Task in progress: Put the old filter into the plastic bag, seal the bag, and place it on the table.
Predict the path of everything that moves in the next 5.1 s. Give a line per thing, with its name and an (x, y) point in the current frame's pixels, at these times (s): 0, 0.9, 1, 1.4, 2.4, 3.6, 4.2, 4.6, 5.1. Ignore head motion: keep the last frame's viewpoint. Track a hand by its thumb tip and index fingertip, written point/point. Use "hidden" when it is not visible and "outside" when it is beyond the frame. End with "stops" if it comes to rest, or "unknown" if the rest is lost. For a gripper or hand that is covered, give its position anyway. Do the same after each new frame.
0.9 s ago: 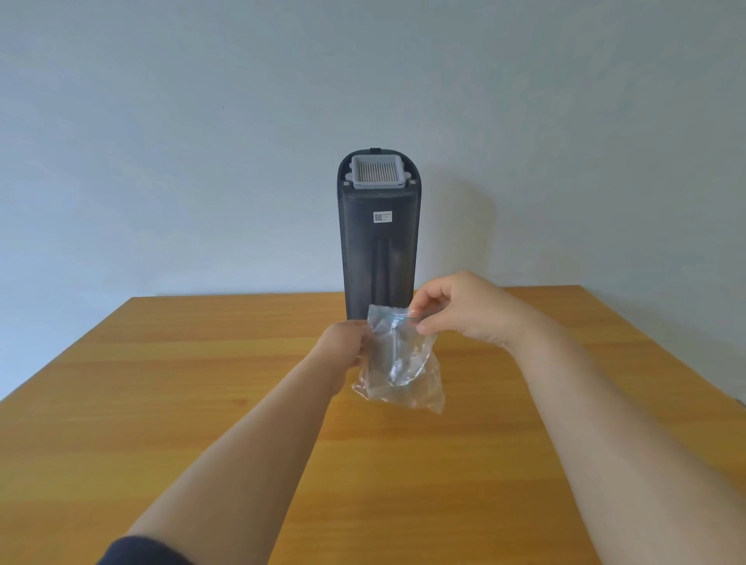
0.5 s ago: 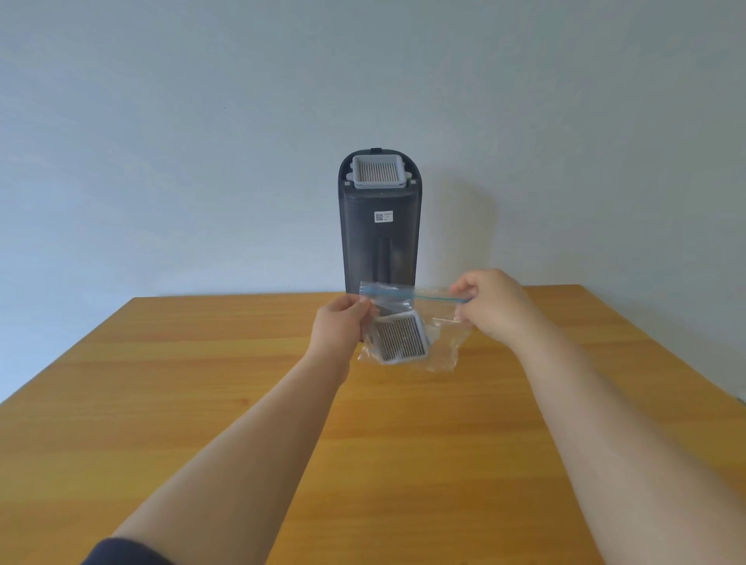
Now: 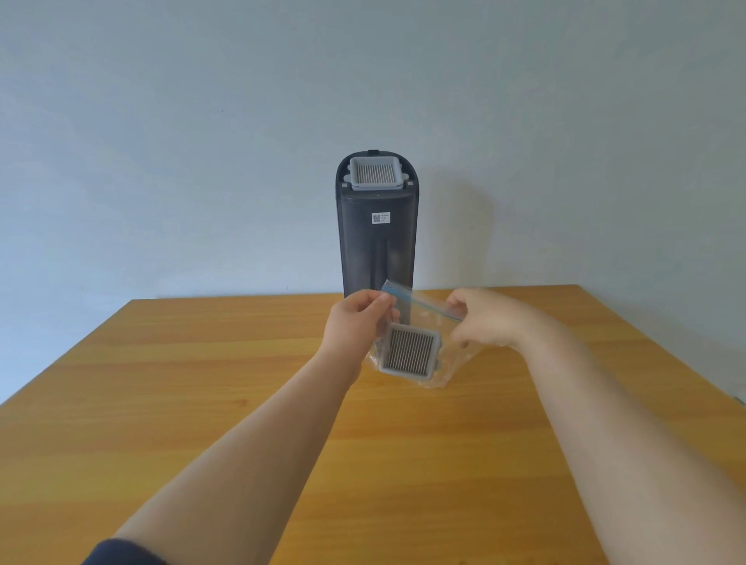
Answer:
clear zip bag containing a grey filter: (420, 338) (432, 346) (432, 346) (433, 347) (428, 345) (411, 340) (405, 333) (374, 332) (408, 327)
left hand: (387, 296)/(396, 305) (404, 295)/(406, 302) (404, 295)/(407, 302) (407, 298)/(411, 303) (402, 294)/(408, 299) (395, 304)/(391, 309) (370, 293)/(369, 297) (332, 302)/(337, 305) (369, 289)/(371, 297)
right hand: (456, 344)/(441, 313) (412, 302)/(412, 301) (411, 301)/(413, 302) (414, 303)/(414, 308) (409, 292)/(409, 299) (433, 312)/(434, 320) (455, 308)/(461, 319) (497, 316)/(488, 319) (430, 343)/(432, 318)

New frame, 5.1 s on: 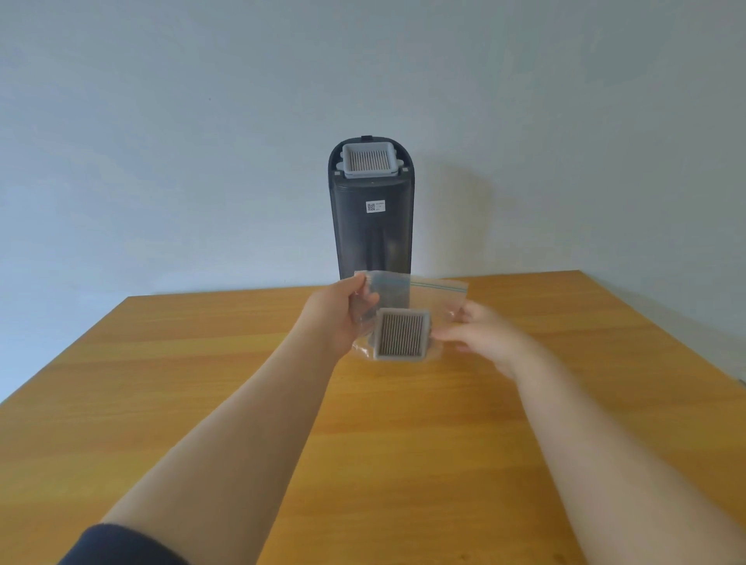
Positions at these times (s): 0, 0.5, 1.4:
clear zip bag containing a grey filter: (407, 318) (445, 318) (458, 308)
left hand: (366, 280)/(368, 289) (384, 294)/(393, 299) (390, 320)/(391, 319)
right hand: (430, 334)/(431, 308) (467, 318)/(461, 313) (478, 300)/(492, 292)

